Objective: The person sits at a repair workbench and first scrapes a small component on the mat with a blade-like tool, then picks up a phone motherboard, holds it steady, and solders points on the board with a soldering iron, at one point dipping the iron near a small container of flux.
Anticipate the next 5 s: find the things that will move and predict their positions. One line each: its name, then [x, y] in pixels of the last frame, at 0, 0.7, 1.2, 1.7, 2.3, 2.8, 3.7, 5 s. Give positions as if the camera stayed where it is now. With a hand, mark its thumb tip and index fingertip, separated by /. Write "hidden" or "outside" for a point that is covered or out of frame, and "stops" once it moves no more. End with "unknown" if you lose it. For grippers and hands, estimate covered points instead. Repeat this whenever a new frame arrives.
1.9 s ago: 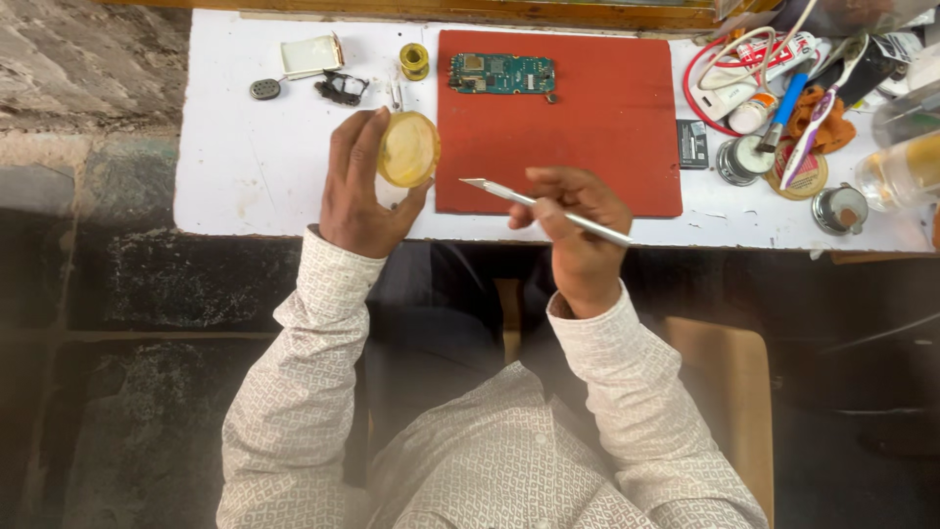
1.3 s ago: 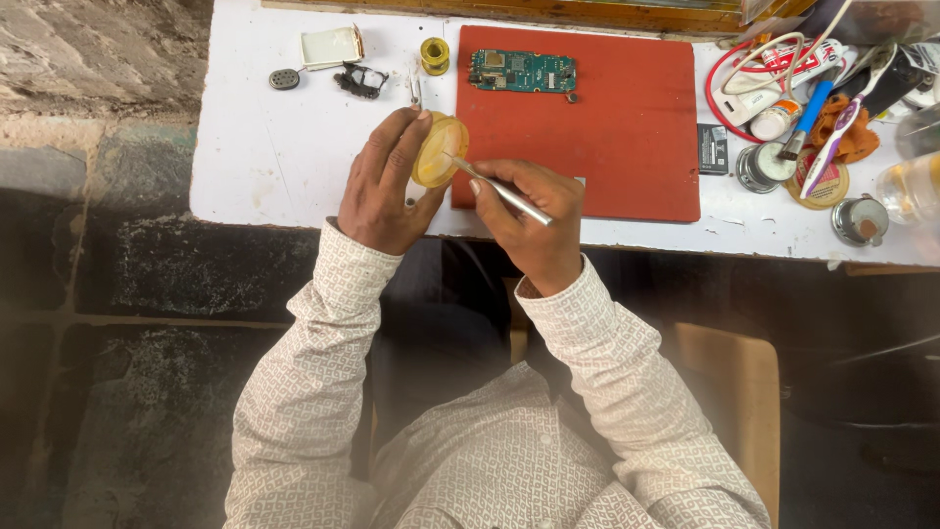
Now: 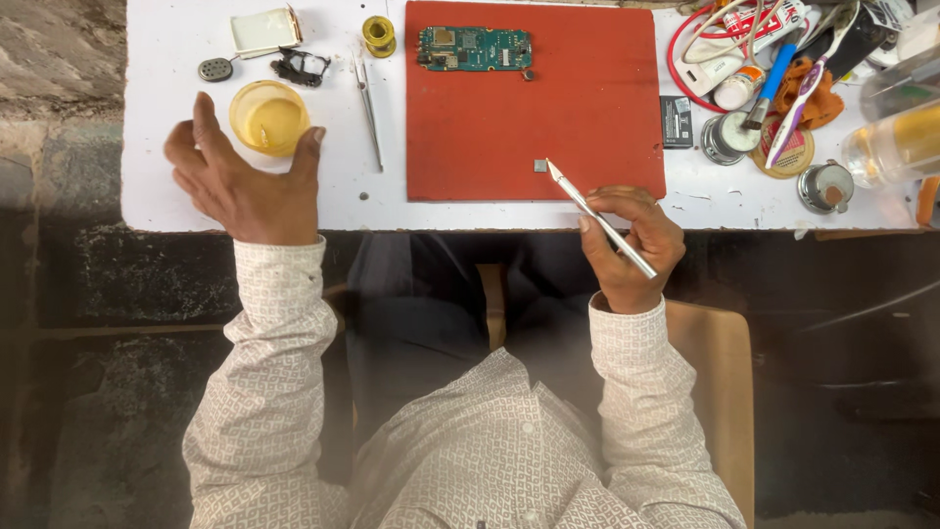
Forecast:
left hand: [311, 134]/[206, 94] [506, 206]/[532, 180] [514, 204]/[537, 167] [513, 202]/[536, 168] [516, 205]/[535, 170] [513, 203]/[532, 174] [511, 204]/[530, 173] [497, 206]/[528, 170]

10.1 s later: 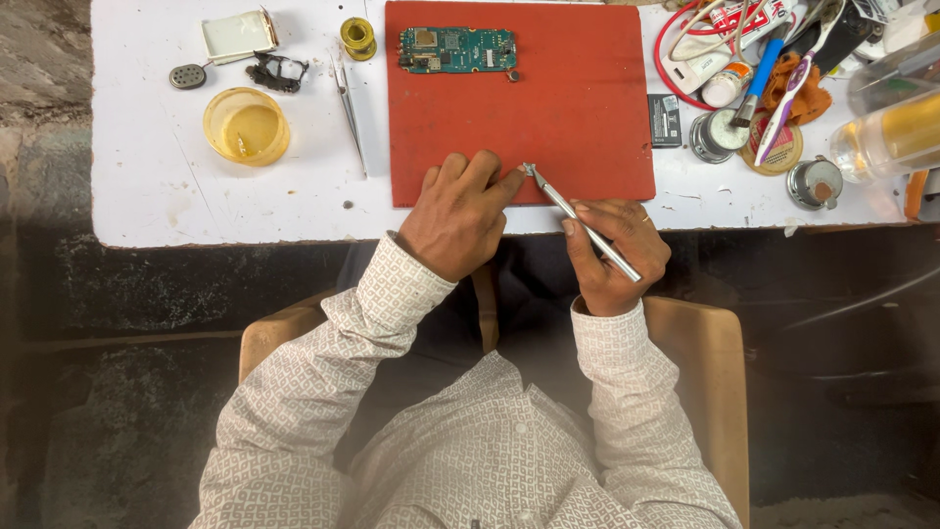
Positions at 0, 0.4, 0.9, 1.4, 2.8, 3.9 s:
silver craft knife: [585, 223] [587, 228] [592, 225] [613, 184] [606, 206] [593, 200]
left hand: [487, 206]/[518, 172] [489, 205]/[518, 173] [499, 202]/[522, 166] [525, 181]/[555, 147] [504, 196]/[525, 164] [503, 191]/[521, 166]
right hand: [569, 216]/[580, 208] [568, 220]/[580, 214] [574, 209]/[586, 207] [608, 191]/[611, 183] [588, 197]/[597, 189] [577, 195]/[584, 188]

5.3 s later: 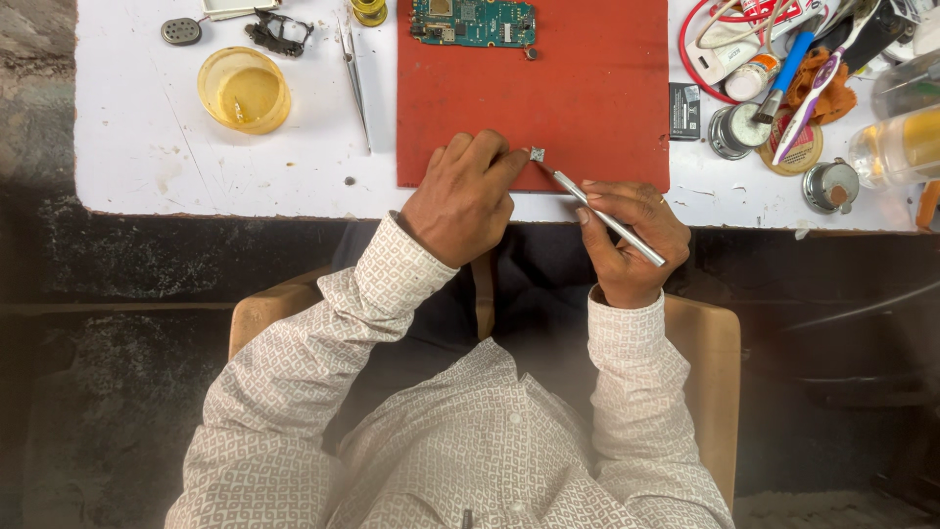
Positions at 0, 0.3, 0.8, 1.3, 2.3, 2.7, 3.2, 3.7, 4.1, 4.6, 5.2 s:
silver craft knife: [601, 213] [606, 215] [589, 224] [582, 226] [587, 219] stops
right hand: [582, 202]/[594, 198] [585, 205]/[602, 199] [568, 216]/[585, 209] [565, 217]/[583, 215] [571, 209]/[586, 209] stops

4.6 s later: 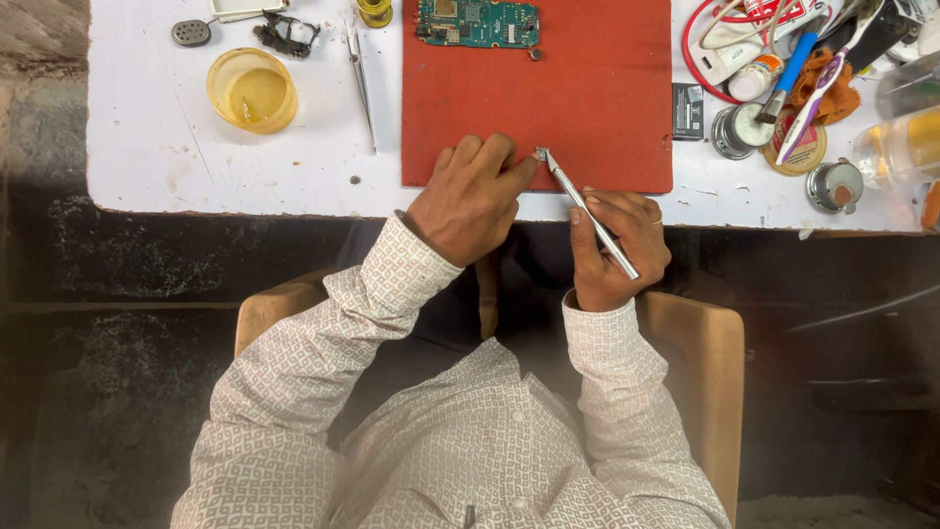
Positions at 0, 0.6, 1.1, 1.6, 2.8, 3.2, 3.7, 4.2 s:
silver craft knife: [590, 215] [591, 213] [602, 205] [660, 187] [641, 206] [613, 209] [610, 210] [603, 214]
left hand: [504, 190]/[531, 156] [505, 188]/[533, 158] [526, 181]/[555, 157] [526, 177]/[559, 140] [508, 190]/[539, 155] stops
right hand: [574, 203]/[588, 202] [573, 202]/[586, 202] [588, 195]/[596, 190] [645, 188]/[645, 165] [633, 203]/[624, 178] [601, 197]/[597, 182] [598, 195]/[591, 184] [590, 204]/[588, 190]

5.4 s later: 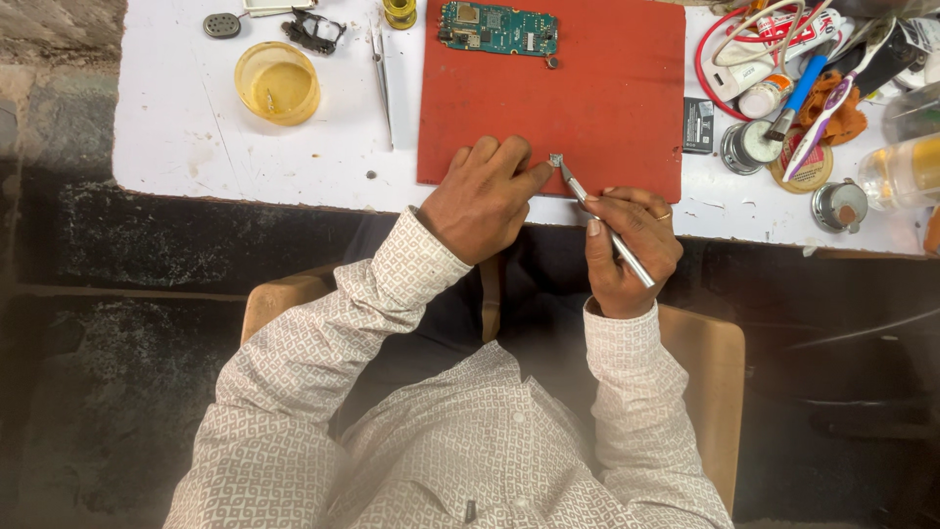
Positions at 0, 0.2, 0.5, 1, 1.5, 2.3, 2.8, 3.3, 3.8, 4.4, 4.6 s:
silver craft knife: [607, 222] [606, 223] [601, 223] [601, 231] [603, 230] [620, 230] [598, 224] [584, 225] [589, 233] stops
right hand: [591, 214]/[592, 199] [591, 214]/[590, 199] [586, 217]/[588, 201] [589, 220]/[587, 207] [594, 221]/[589, 207] [604, 222]/[609, 206] [581, 217]/[588, 200] [567, 221]/[575, 203] [573, 227]/[577, 211] [576, 222]/[587, 206] [585, 228]/[586, 215]

